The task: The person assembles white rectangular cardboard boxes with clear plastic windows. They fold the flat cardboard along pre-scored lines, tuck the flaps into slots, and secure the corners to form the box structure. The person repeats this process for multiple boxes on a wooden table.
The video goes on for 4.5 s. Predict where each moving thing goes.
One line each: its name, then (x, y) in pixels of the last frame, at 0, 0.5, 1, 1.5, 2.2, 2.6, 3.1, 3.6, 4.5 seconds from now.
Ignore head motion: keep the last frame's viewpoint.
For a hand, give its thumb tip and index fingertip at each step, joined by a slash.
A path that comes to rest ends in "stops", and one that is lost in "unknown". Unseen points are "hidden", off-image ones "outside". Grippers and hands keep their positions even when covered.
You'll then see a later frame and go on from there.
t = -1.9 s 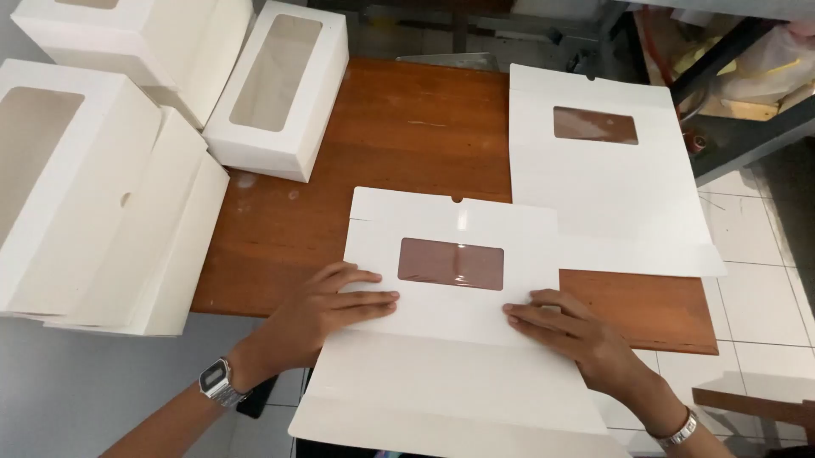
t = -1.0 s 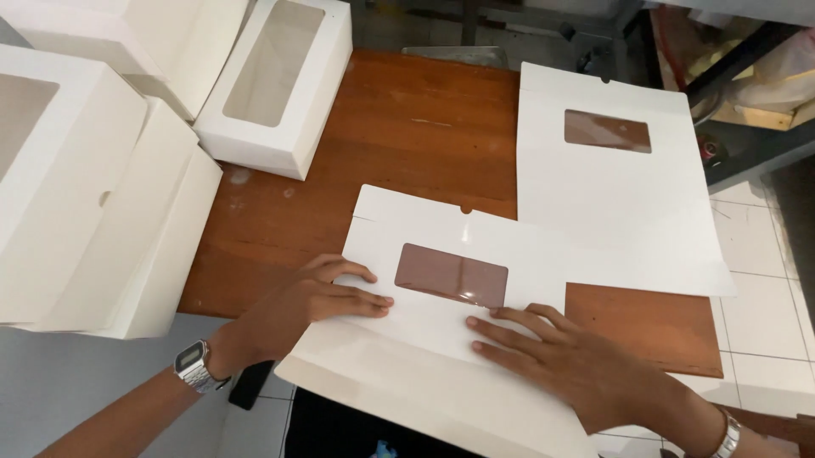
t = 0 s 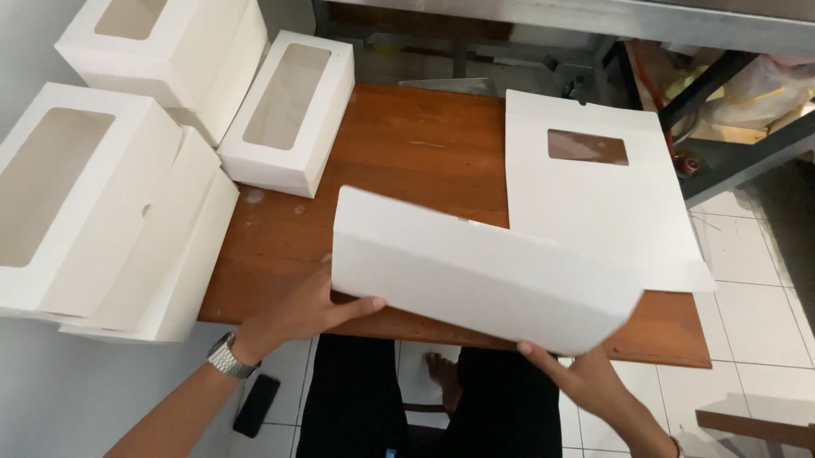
white cardboard box blank with window: (476, 272) (460, 265) (456, 275) (451, 273) (498, 235) (499, 253) (531, 229) (515, 226) (498, 200)
left hand: (383, 303)/(383, 255) (390, 290)/(356, 242) (387, 289)/(410, 274) (419, 345)/(432, 322) (384, 262)/(360, 210) (389, 322)/(430, 322) (452, 196)/(423, 123) (437, 172)/(441, 164) (432, 305)/(438, 293)
right hand: (524, 347)/(527, 311) (503, 321)/(575, 271) (509, 323)/(487, 312) (449, 370)/(458, 308) (588, 268)/(681, 213) (629, 279)/(619, 281) (703, 204)/(654, 215) (721, 92)/(662, 114) (525, 312)/(521, 287)

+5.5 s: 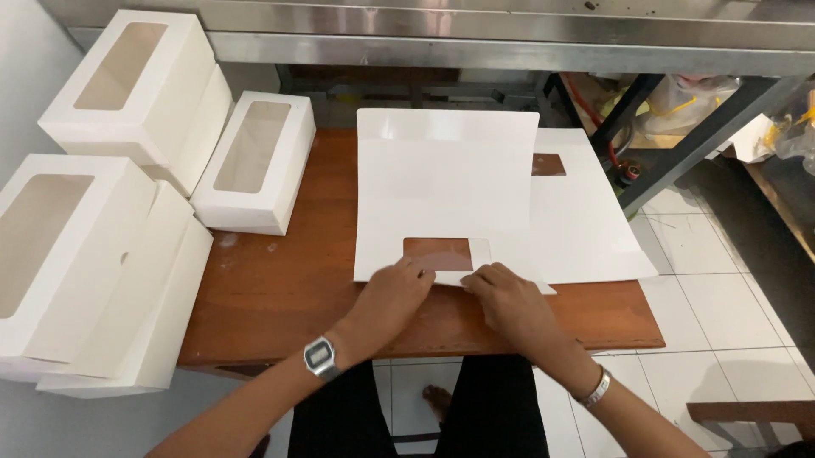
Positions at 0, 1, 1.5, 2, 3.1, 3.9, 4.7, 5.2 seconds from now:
white cardboard box blank with window: (444, 204) (441, 196) (442, 230) (461, 253) (474, 235) (469, 238) (463, 225) (464, 226)
left hand: (411, 296)/(419, 289) (371, 273)/(390, 278) (409, 405)/(413, 328) (372, 365)/(388, 336) (372, 279)/(373, 272) (363, 305)/(376, 280) (418, 303)/(422, 295) (410, 291)/(420, 277)
right hand: (482, 288)/(471, 292) (492, 272)/(492, 286) (458, 395)/(439, 347) (415, 357)/(413, 333) (413, 318)/(412, 290) (423, 319)/(418, 302) (444, 303)/(437, 283) (443, 298)/(436, 280)

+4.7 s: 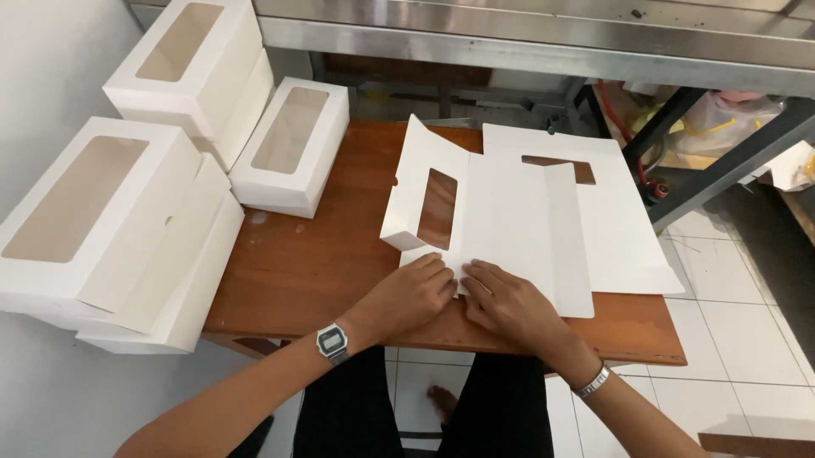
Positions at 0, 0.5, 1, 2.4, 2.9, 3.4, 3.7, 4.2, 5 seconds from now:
white cardboard box blank with window: (492, 223) (493, 223) (493, 224) (489, 219) (493, 218) (494, 221) (489, 218) (468, 224) (469, 220)
left hand: (440, 296)/(443, 289) (433, 283)/(443, 270) (444, 278)/(443, 258) (411, 274)/(412, 263) (394, 257)/(398, 252) (459, 269)/(456, 268) (433, 268)/(441, 270) (443, 297)/(442, 289) (472, 285)/(463, 286)
right hand: (467, 297)/(460, 278) (466, 293)/(460, 275) (458, 276)/(458, 257) (421, 295)/(430, 248) (449, 277)/(447, 271) (478, 302)/(475, 277) (486, 303)/(483, 273) (473, 298)/(473, 293) (489, 293)/(488, 293)

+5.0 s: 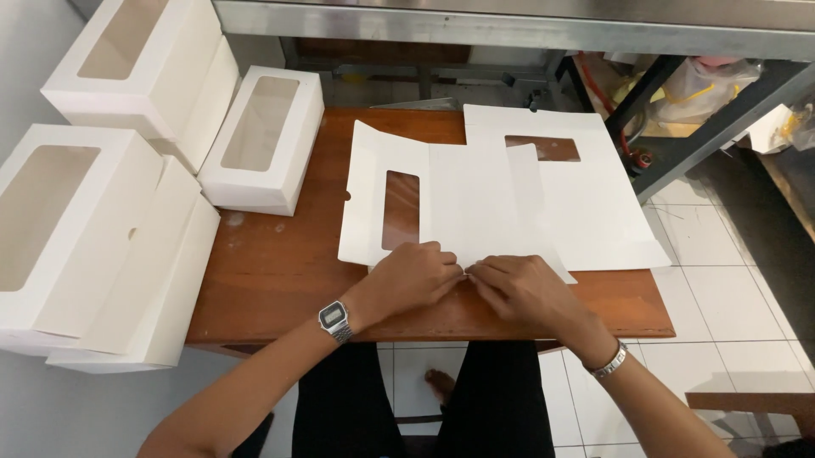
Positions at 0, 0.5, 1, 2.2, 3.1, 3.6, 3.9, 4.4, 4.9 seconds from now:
white cardboard box blank with window: (452, 209) (452, 209) (453, 209) (456, 198) (457, 208) (447, 205) (433, 210) (424, 216) (423, 210)
left hand: (459, 275)/(451, 276) (431, 284)/(432, 275) (435, 264)/(432, 251) (430, 288)/(433, 257) (463, 292)/(480, 241) (470, 280)/(459, 280) (464, 284)/(461, 288) (464, 277)/(473, 267) (496, 272)/(474, 282)
right hand: (477, 282)/(475, 282) (470, 304)/(463, 272) (465, 262)/(469, 247) (464, 261)/(446, 242) (500, 306)/(494, 255) (506, 288)/(495, 272) (506, 284)/(495, 283) (505, 278)/(502, 270) (513, 275)/(503, 275)

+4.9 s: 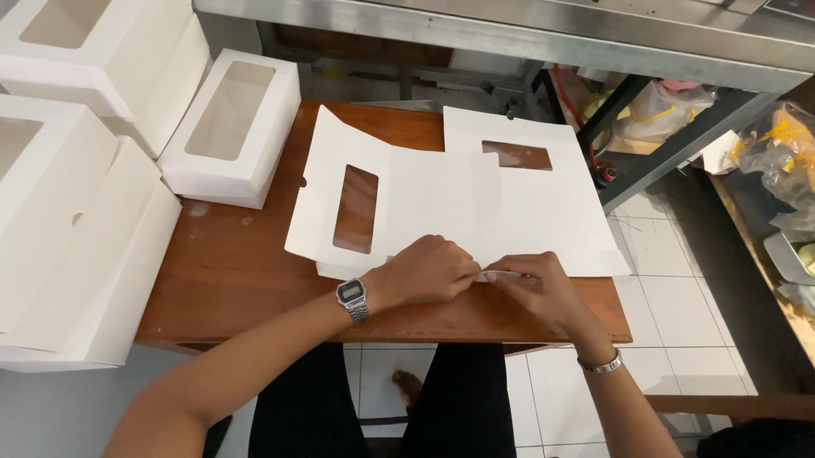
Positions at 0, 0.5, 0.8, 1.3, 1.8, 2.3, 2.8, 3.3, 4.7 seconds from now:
white cardboard box blank with window: (401, 209) (400, 209) (400, 209) (398, 211) (393, 213) (400, 208) (414, 204) (433, 198) (411, 213)
left hand: (470, 273)/(449, 283) (483, 273)/(468, 284) (481, 277)/(467, 284) (479, 278)/(469, 282) (473, 283)/(454, 284) (418, 279)/(413, 271) (430, 268)/(435, 252) (434, 280)/(450, 260) (455, 283)/(458, 268)
right hand: (488, 277)/(478, 277) (486, 278)/(487, 274) (487, 275)/(486, 278) (484, 275)/(484, 278) (488, 280)/(484, 283) (474, 309)/(465, 285) (468, 265)/(457, 252) (472, 262)/(457, 236) (484, 340)/(493, 289)

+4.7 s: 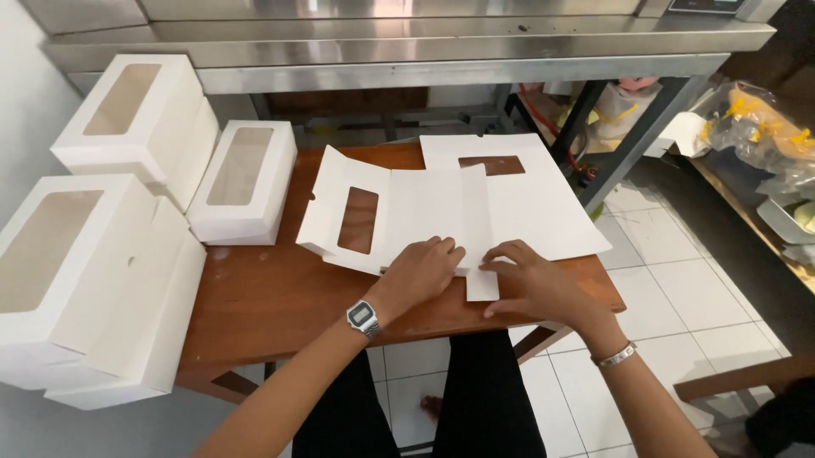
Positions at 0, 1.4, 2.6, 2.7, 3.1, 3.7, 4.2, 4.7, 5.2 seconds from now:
white cardboard box blank with window: (402, 220) (400, 216) (438, 171) (447, 184) (431, 244) (462, 215) (464, 213) (462, 216) (452, 213)
left hand: (451, 274)/(451, 261) (461, 273)/(471, 272) (288, 166)/(343, 162) (339, 155)/(329, 172) (304, 216)/(329, 179) (390, 305)/(389, 289) (377, 262)/(372, 238) (378, 277)/(380, 269) (420, 299)/(418, 265)
right hand: (484, 318)/(484, 274) (480, 283)/(484, 253) (479, 249)/(524, 194) (516, 234)/(565, 200) (490, 288)/(488, 301) (420, 307)/(403, 274) (394, 269)/(394, 252) (391, 270)/(389, 263) (451, 294)/(440, 272)

